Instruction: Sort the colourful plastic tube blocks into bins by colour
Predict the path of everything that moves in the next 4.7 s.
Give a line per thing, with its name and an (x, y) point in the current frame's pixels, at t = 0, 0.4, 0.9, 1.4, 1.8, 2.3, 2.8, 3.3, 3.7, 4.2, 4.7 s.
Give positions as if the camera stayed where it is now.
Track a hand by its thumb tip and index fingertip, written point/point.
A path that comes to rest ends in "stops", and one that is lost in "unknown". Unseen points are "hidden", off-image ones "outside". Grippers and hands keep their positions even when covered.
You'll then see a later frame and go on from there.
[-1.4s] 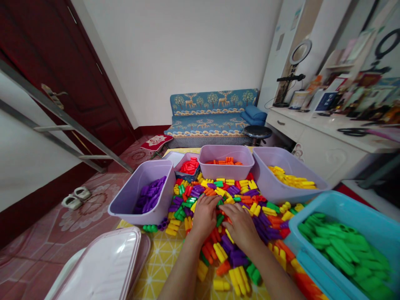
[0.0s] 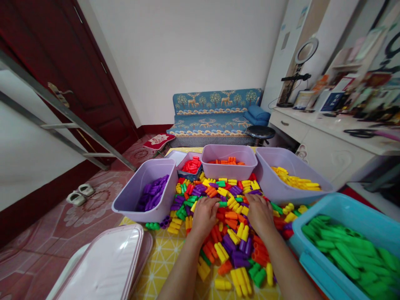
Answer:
orange tube block: hidden hidden hidden (223, 206) (219, 203) (229, 211) (233, 209) (231, 210) (229, 211) (227, 213) (215, 160)
right hand: (253, 205)/(245, 195) (229, 203)/(228, 198) (228, 216)/(226, 201) (227, 209)/(226, 202) (225, 208)/(225, 197) (230, 216)/(227, 203) (232, 210)/(229, 204) (220, 239)/(215, 219) (222, 232)/(218, 226) (226, 212)/(224, 210) (229, 179)/(232, 174)

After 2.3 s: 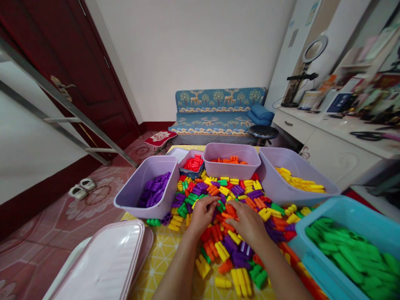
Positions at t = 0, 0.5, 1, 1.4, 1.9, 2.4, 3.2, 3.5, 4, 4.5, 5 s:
orange tube block: (230, 210) (234, 208) (232, 209) (231, 210) (229, 212) (217, 159) (217, 159) (217, 159) hidden hidden hidden
purple tube block: hidden hidden hidden hidden hidden hidden (222, 203) (223, 198) (185, 176) hidden hidden
left hand: (216, 202)/(221, 200) (216, 201)/(222, 199) (215, 202)/(221, 199) (215, 202)/(221, 199) (214, 202)/(222, 200) (214, 203)/(221, 199) (216, 210)/(222, 193) (220, 206)/(224, 195) (188, 181)/(184, 177) (194, 189)/(190, 180) (207, 202)/(203, 189)
right hand: (232, 215)/(229, 202) (233, 209)/(231, 203) (221, 237)/(216, 217) (223, 231)/(219, 225) (228, 210)/(225, 209) (232, 178)/(235, 173) (228, 208)/(220, 199) (224, 201)/(224, 195) (225, 200)/(224, 198) stops

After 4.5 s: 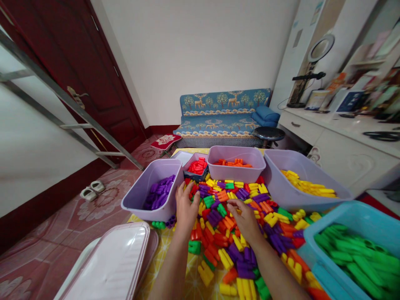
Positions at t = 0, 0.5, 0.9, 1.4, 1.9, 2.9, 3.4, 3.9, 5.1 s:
green tube block: (222, 210) (222, 210) (221, 206) (284, 196) hidden hidden hidden hidden hidden
yellow tube block: hidden hidden hidden (239, 211) (240, 208) (304, 172) hidden hidden hidden
orange tube block: hidden hidden hidden hidden hidden hidden hidden (235, 205) (238, 160)
left hand: (197, 192)/(194, 183) (211, 205)/(208, 192) (215, 214)/(226, 196) (218, 210)/(226, 198) (220, 211)/(227, 201) (221, 212)/(225, 202) (221, 209)/(223, 203) (222, 209)/(223, 197) (216, 201)/(217, 191)
right hand: (229, 205)/(227, 203) (229, 205)/(226, 203) (229, 214)/(224, 206) (290, 200)/(285, 193) (242, 200)/(243, 189) (277, 186)/(276, 182) (234, 201)/(226, 193) (236, 205)/(233, 202) (223, 196)/(220, 182)

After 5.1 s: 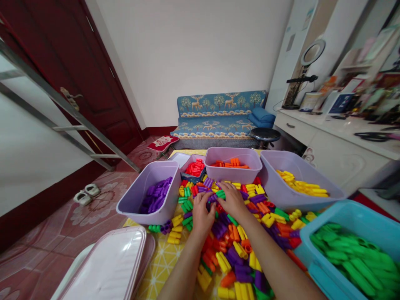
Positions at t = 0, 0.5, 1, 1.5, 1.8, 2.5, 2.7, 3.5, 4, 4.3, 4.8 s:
purple tube block: (212, 198) (217, 192) (219, 209) (224, 205) (205, 192) (152, 203) hidden hidden hidden hidden hidden
bunch of green tube blocks: (220, 195) (224, 198) (232, 218) (230, 216) (229, 217) (229, 216) (229, 217) (227, 209) (228, 207) (264, 193) hidden
left hand: (214, 203)/(214, 193) (215, 199)/(219, 185) (224, 215)/(226, 206) (225, 211)/(225, 202) (207, 197)/(204, 191) (179, 185)/(186, 179) (215, 215)/(212, 200) (222, 211)/(226, 203) (223, 210)/(223, 203) (222, 212)/(226, 209) (221, 212)/(226, 211)
right hand: (221, 198)/(217, 183) (227, 204)/(219, 193) (238, 222)/(228, 212) (239, 221)/(228, 213) (237, 219)/(227, 210) (236, 218)/(226, 207) (235, 219)/(225, 208) (229, 213)/(228, 207) (232, 212)/(231, 207) (267, 202)/(271, 198) (276, 206)/(274, 196)

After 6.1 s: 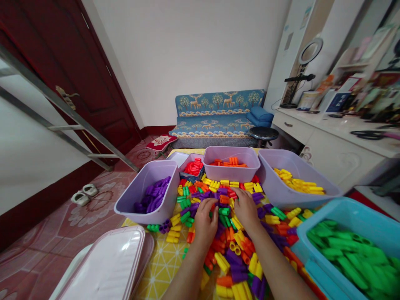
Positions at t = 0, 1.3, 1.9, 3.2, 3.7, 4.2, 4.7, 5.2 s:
red tube block: (224, 199) (214, 204) (196, 162) hidden hidden hidden hidden hidden
yellow tube block: hidden hidden hidden (230, 217) (302, 177) hidden hidden hidden
yellow tube block: hidden hidden hidden hidden hidden (233, 205) (233, 205) (220, 216)
left hand: (216, 207)/(220, 202) (215, 208)/(217, 201) (202, 171)/(197, 162) (218, 218)/(219, 204) (219, 219)/(218, 204) (219, 218)/(218, 204) (219, 218)/(218, 204) (215, 217)/(216, 202)
right hand: (238, 201)/(229, 189) (225, 206)/(224, 201) (226, 206)/(224, 204) (229, 222)/(230, 218) (262, 192)/(260, 187) (245, 206)/(245, 196) (240, 201)/(242, 189) (223, 206)/(224, 202)

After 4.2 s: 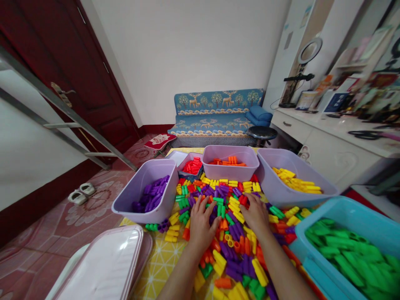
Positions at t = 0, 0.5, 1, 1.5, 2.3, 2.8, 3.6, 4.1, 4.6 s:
purple tube block: hidden hidden (222, 205) (215, 211) hidden hidden hidden hidden hidden
yellow tube block: (234, 204) (234, 204) (218, 215) (220, 238) stops
red tube block: hidden hidden (210, 195) (210, 195) (208, 196) (213, 208) (208, 210) (210, 204) (195, 163)
left hand: (217, 217)/(217, 203) (218, 217)/(217, 203) (214, 216)/(215, 201) (214, 213)/(215, 206) (210, 201)/(211, 188) (210, 214)/(219, 201) (211, 213)/(211, 207) (215, 205)/(211, 200) (202, 180)/(194, 167)
right hand: (243, 205)/(243, 195) (239, 200)/(240, 188) (222, 205)/(223, 201) (222, 211)/(218, 205) (223, 210)/(220, 207) (222, 210)/(219, 208) (224, 209)/(221, 208) stops

